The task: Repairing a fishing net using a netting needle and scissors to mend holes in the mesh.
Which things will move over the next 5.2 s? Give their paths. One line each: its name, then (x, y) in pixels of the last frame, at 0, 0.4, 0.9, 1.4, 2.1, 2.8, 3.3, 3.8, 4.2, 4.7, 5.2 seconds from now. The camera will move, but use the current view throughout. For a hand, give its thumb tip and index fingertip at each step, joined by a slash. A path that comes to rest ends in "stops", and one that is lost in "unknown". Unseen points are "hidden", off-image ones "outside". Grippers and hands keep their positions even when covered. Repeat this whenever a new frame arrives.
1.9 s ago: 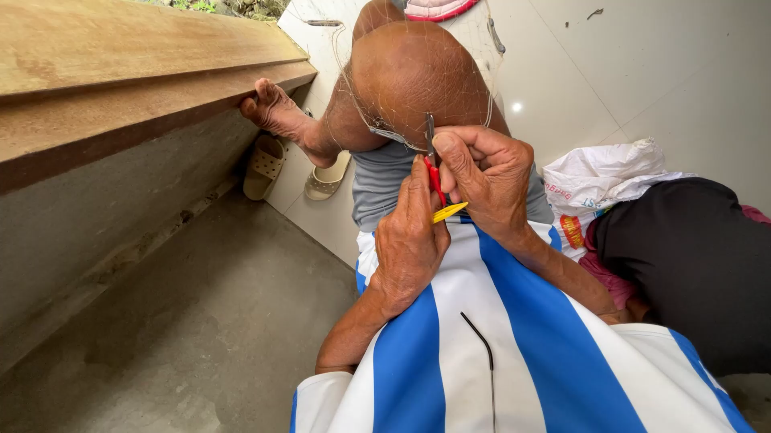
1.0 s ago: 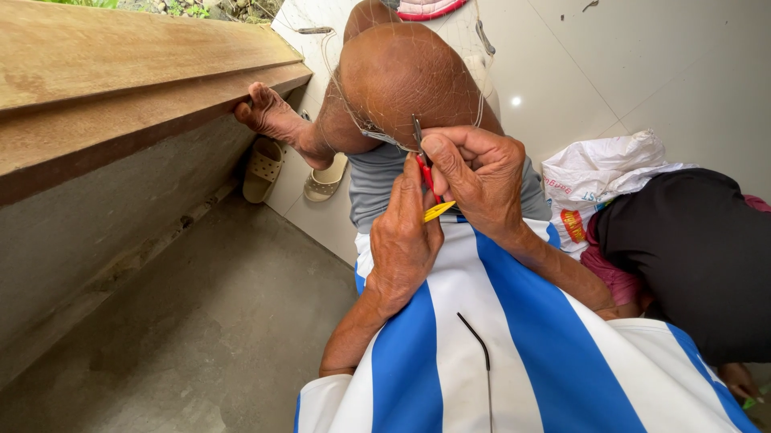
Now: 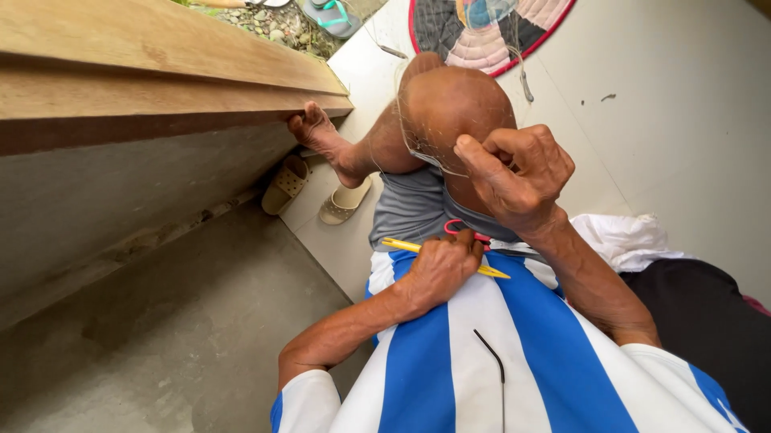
yellow netting needle: (445, 257) (444, 250) (465, 268) (389, 259) (337, 267) (279, 244) (436, 221) (407, 209) (414, 206) (380, 169) (436, 167)
clear fishing net with weights: (455, 126) (463, 131) (468, 130) (468, 130) (466, 130) (467, 134) (482, 147) (466, 148) (468, 144) (466, 140) (468, 130)
left hand: (469, 251)/(471, 250) (466, 252)/(468, 253) (492, 273)/(506, 256) (358, 247)/(421, 237) (384, 267)/(385, 255) (318, 224)/(313, 216) (495, 224)/(500, 192) (463, 200)/(474, 192) (475, 210)/(458, 158) (444, 140)/(436, 146) (473, 163)/(488, 141)
right hand: (465, 141)/(459, 140) (524, 131)/(518, 151) (555, 210)/(578, 186) (433, 273)/(428, 282) (570, 198)/(574, 192) (597, 183)/(603, 181) (486, 202)/(487, 199) (495, 191)/(497, 186) (499, 186)/(499, 181) (480, 196)/(481, 194) (477, 208)/(477, 201)

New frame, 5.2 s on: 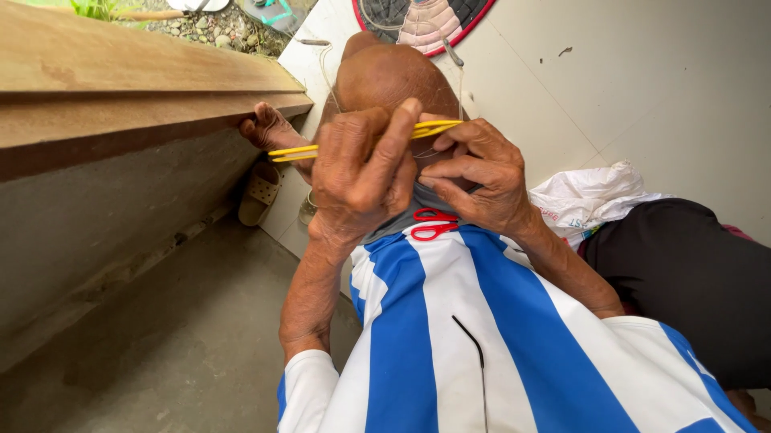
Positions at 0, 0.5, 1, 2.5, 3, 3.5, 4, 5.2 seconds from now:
yellow netting needle: (365, 141) (443, 162) (326, 250) (440, 199) (387, 206) (408, 173) (412, 245) (382, 228)
clear fishing net with weights: (398, 96) (409, 96) (405, 99) (410, 101) (409, 102) (413, 101) (408, 102) (408, 107)
left hand: (403, 130)/(412, 103) (477, 206)/(493, 200) (335, 246)/(333, 234) (489, 208)/(484, 208) (376, 181)/(386, 161) (411, 168)/(409, 137) (433, 288)/(439, 295) (407, 189)/(408, 177)
right hand: (426, 179)/(425, 172) (422, 172)/(425, 171) (440, 169)/(438, 164) (459, 160)/(454, 164) (458, 170)/(453, 172) (471, 179)/(464, 181) (455, 167)/(450, 173) (456, 134)/(452, 142)

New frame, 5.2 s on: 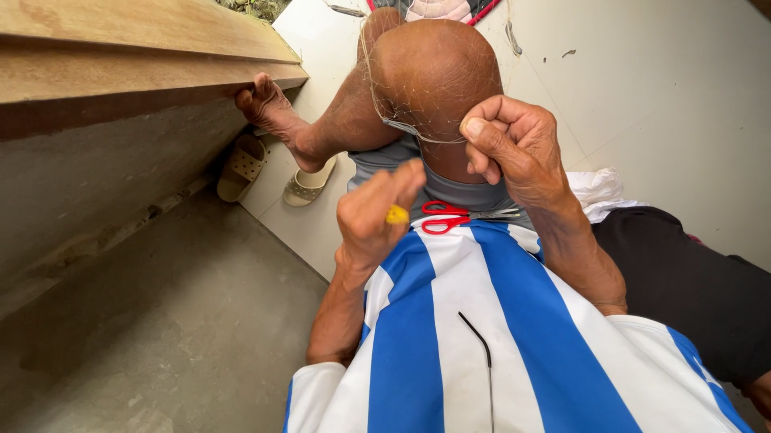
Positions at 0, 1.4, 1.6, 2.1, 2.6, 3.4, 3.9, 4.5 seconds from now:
yellow netting needle: (390, 216) (324, 224) (381, 199) (411, 171) (419, 206) (411, 205) (401, 217) (372, 152)
left hand: (420, 177)/(423, 164) (341, 201)/(329, 188) (425, 152)/(406, 135) (446, 119)/(449, 111) (449, 171)/(461, 166) (464, 187)/(472, 180) (451, 183)/(455, 174) (425, 127)/(421, 121)
right hand: (475, 123)/(468, 131) (471, 115)/(464, 120) (472, 116)/(464, 120) (475, 123)/(467, 128) (472, 138)/(467, 141) (479, 132)/(470, 138) (454, 161)/(449, 160) (487, 118)/(474, 133)

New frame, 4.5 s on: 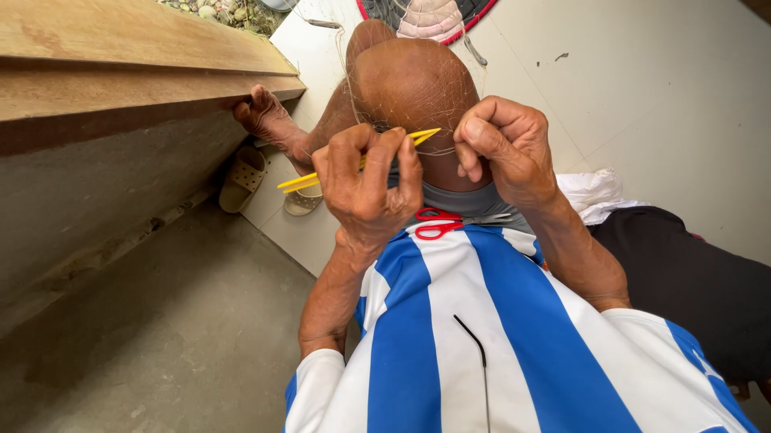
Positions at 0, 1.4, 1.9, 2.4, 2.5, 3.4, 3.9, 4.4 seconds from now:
yellow netting needle: (359, 160) (461, 147) (257, 312) (285, 185) (355, 205) (303, 237) (370, 296) (420, 256)
left hand: (409, 134)/(405, 129) (502, 168)/(502, 152) (147, 413)/(153, 402) (323, 171)/(290, 154) (418, 189)/(378, 149) (335, 228)/(343, 221) (428, 326)/(435, 325) (463, 262)/(470, 260)
right hand: (472, 124)/(461, 138) (468, 117)/(450, 106) (442, 153)/(453, 100) (446, 147)/(460, 95) (445, 149)/(462, 95) (447, 140)/(461, 98) (445, 144)/(463, 97) (458, 156)/(437, 174)

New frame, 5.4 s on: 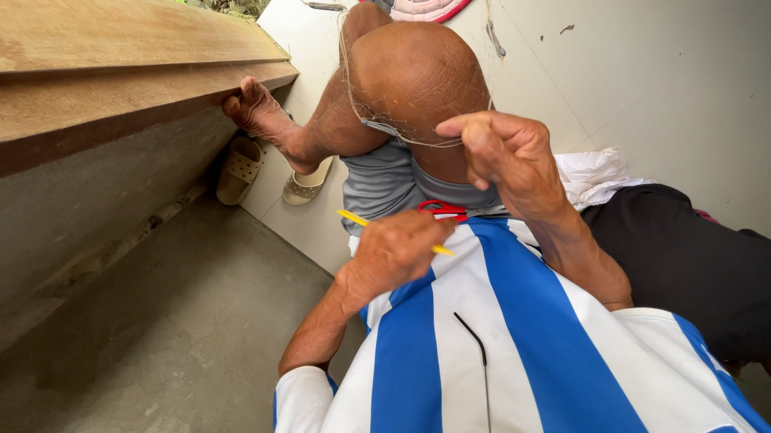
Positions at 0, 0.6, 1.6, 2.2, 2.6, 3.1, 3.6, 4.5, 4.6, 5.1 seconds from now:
yellow netting needle: (395, 233) (344, 154) (465, 213) (368, 117) (418, 195) (330, 278) (386, 248) (331, 55) (323, 55) (146, 57)
clear fishing net with weights: (417, 91) (419, 87) (417, 92) (413, 90) (417, 90) (415, 94) (405, 93) (418, 108) (418, 98) (401, 80)
left hand: (443, 234)/(451, 228) (397, 128)/(393, 131) (502, 245)/(522, 250) (431, 149)/(451, 143) (469, 212)/(484, 222) (332, 270)/(323, 285) (437, 250)/(445, 234) (440, 187)/(470, 166) (437, 232)/(457, 224) (384, 414)/(366, 424)
right hand: (474, 134)/(449, 127) (477, 146)/(458, 142) (470, 132)/(450, 131) (474, 191)/(464, 187) (475, 168)/(460, 151) (456, 131)/(460, 98) (392, 140)/(425, 68) (392, 125)/(414, 47) (389, 117)/(408, 45) (391, 113)/(412, 41)

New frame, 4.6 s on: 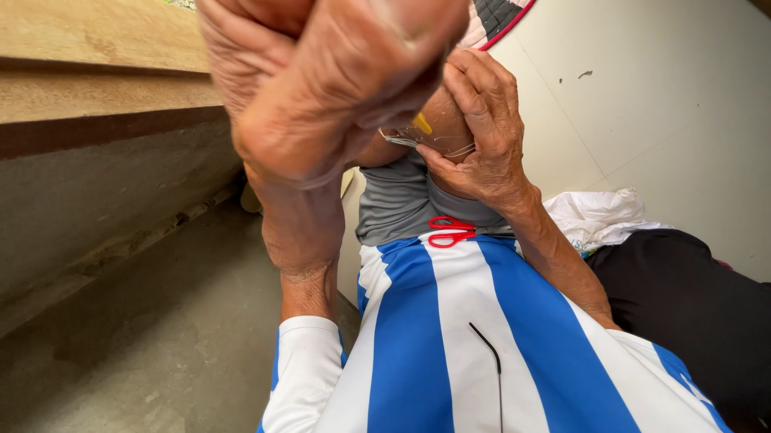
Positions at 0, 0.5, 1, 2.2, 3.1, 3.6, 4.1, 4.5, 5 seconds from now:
yellow netting needle: (385, 66) (256, 58) (351, 221) (398, 277) (304, 254) (316, 254) (306, 293) (170, 329) (336, 213)
clear fishing net with weights: (443, 123) (429, 106) (434, 117) stops
left hand: (458, 210)/(475, 205) (400, 362)/(381, 376) (387, 212)/(395, 215) (435, 269)/(444, 270) (329, 240)/(328, 237) (339, 241)/(340, 239) (324, 288)/(342, 252) (154, 355)/(146, 287) (361, 199)/(359, 183)
right hand: (414, 138)/(438, 75) (416, 135)/(443, 72) (461, 160)/(469, 130) (444, 219)/(435, 186) (466, 178)/(452, 181) (465, 180)/(455, 179) (474, 200)/(458, 176) (468, 212)/(462, 181) (475, 195)/(479, 176)

